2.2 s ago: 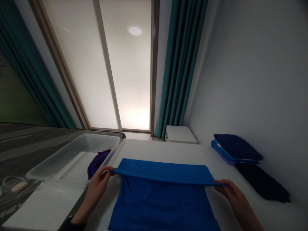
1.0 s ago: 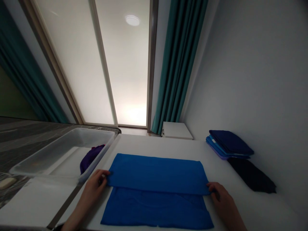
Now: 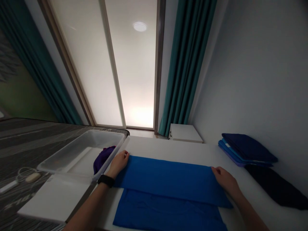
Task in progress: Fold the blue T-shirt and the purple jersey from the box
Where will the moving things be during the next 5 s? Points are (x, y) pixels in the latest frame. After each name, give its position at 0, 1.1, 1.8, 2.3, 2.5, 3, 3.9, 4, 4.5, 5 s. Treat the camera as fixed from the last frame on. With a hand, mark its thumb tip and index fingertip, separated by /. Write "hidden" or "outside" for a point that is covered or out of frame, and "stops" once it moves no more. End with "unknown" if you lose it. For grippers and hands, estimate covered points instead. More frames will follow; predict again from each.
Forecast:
blue T-shirt: (170, 192) (168, 189) (169, 187) (169, 180) (169, 170) (169, 167) (169, 167) (169, 168) (168, 177) (169, 177)
left hand: (129, 154)/(129, 155) (129, 150)/(128, 152) (151, 171)/(151, 159) (152, 164)/(150, 153) (152, 158)/(151, 149) (153, 156)/(153, 150) (142, 180)/(144, 182) (140, 186)/(143, 188) (141, 195)/(146, 183) (153, 205)/(152, 178)
right hand: (212, 167)/(214, 174) (210, 162)/(212, 167) (184, 174)/(186, 163) (183, 169)/(187, 159) (182, 163)/(186, 154) (185, 159)/(184, 155) (198, 188)/(195, 187) (200, 195)/(197, 194) (206, 205)/(199, 199) (179, 204)/(179, 182)

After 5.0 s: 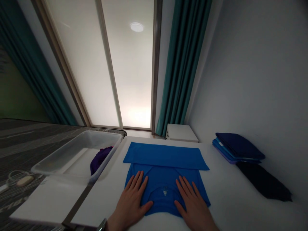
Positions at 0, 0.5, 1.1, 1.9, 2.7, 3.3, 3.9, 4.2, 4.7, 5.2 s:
blue T-shirt: (166, 176) (165, 175) (164, 173) (165, 166) stops
left hand: (150, 203)/(149, 177) (160, 188)/(158, 169) (159, 184)/(159, 166) (156, 155)/(155, 147) (139, 150)/(136, 144) (151, 155)/(149, 145) (151, 155)/(149, 147) (151, 156)/(149, 147) (142, 147)/(145, 145) (138, 145)/(140, 145)
right hand: (174, 201)/(175, 181) (165, 188)/(167, 173) (164, 188)/(167, 173) (158, 154)/(159, 147) (157, 154)/(159, 147) (157, 154)/(159, 146) (175, 152)/(178, 146) (188, 154)/(191, 148) (189, 151)/(186, 147) (192, 150)/(189, 150)

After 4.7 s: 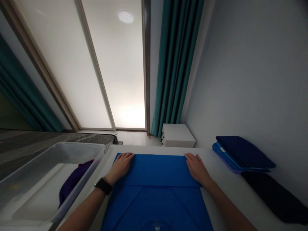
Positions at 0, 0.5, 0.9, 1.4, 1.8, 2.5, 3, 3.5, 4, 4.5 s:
blue T-shirt: (157, 190) (158, 189) (158, 188) (158, 192) (158, 221) outside outside outside outside outside
left hand: (130, 160)/(135, 155) (127, 157)/(129, 156) (124, 157)/(126, 157) (122, 156)/(121, 157) (111, 167)/(113, 167) outside outside outside outside outside/(132, 202)
right hand: (188, 161)/(184, 155) (190, 159)/(187, 159) (191, 159)/(190, 159) (194, 158)/(194, 159) (207, 171)/(206, 171) outside/(227, 229) outside outside outside outside/(177, 207)

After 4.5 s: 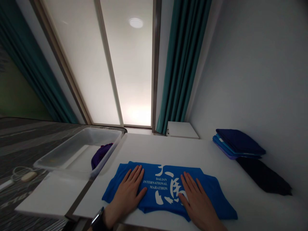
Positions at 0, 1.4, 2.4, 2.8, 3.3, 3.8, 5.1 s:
blue T-shirt: (167, 188) (166, 170) (167, 173) stops
left hand: (145, 188)/(146, 169) (147, 179)/(147, 181) (147, 184)/(147, 186) (147, 187)/(149, 186) (145, 183)/(146, 185) (144, 189)/(146, 189) (163, 174)/(162, 160)
right hand: (179, 193)/(180, 176) (185, 182)/(184, 185) (193, 193)/(188, 196) (194, 193)/(187, 196) (193, 194)/(186, 194) (195, 196)/(189, 198) (166, 166)/(166, 157)

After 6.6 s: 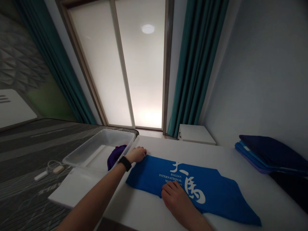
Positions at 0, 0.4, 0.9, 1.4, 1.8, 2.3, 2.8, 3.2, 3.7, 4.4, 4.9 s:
blue T-shirt: (183, 184) (183, 184) (183, 184) (181, 182) (180, 182) (180, 182) (181, 182) (181, 182) (181, 182) (181, 175) (181, 146)
left hand: (143, 154)/(146, 155) (143, 155)/(144, 157) (142, 152)/(144, 151) (134, 168)/(136, 164) (129, 173)/(132, 171) (127, 173)/(130, 173) (142, 173)/(146, 164) (174, 182)/(176, 168) (160, 162)/(164, 158) (152, 157)/(151, 157) (154, 137)/(154, 138)
right hand: (165, 194)/(163, 198) (165, 195)/(161, 198) (161, 177)/(152, 176) (146, 153)/(147, 155) (145, 154)/(146, 155) (150, 171)/(150, 161) (159, 168)/(158, 157) (180, 174)/(182, 163) (200, 172)/(197, 165) (209, 169)/(208, 169) (210, 146)/(206, 146)

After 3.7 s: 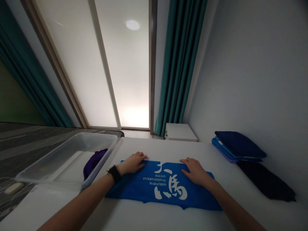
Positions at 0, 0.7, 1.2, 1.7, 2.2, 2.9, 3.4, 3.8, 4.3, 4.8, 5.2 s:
blue T-shirt: (164, 183) (164, 175) (164, 146) (162, 175) (162, 184) (160, 182) (160, 182) (161, 181) (160, 181) (163, 182) (162, 183)
left hand: (144, 164)/(148, 160) (136, 160)/(135, 159) (138, 139)/(138, 140) (124, 182)/(127, 183) (122, 189)/(127, 176) (140, 178)/(145, 171) (196, 176)/(201, 174) (195, 175)/(197, 172) (194, 170)/(196, 169) (145, 151)/(147, 151) (133, 163)/(133, 162)
right hand: (183, 170)/(180, 162) (190, 165)/(190, 165) (191, 143)/(187, 144) (202, 192)/(193, 189) (203, 205)/(199, 195) (219, 193)/(214, 186) (217, 194)/(212, 187) (218, 194)/(212, 187) (218, 194)/(210, 187) (194, 165)/(192, 163) (191, 166)/(192, 169)

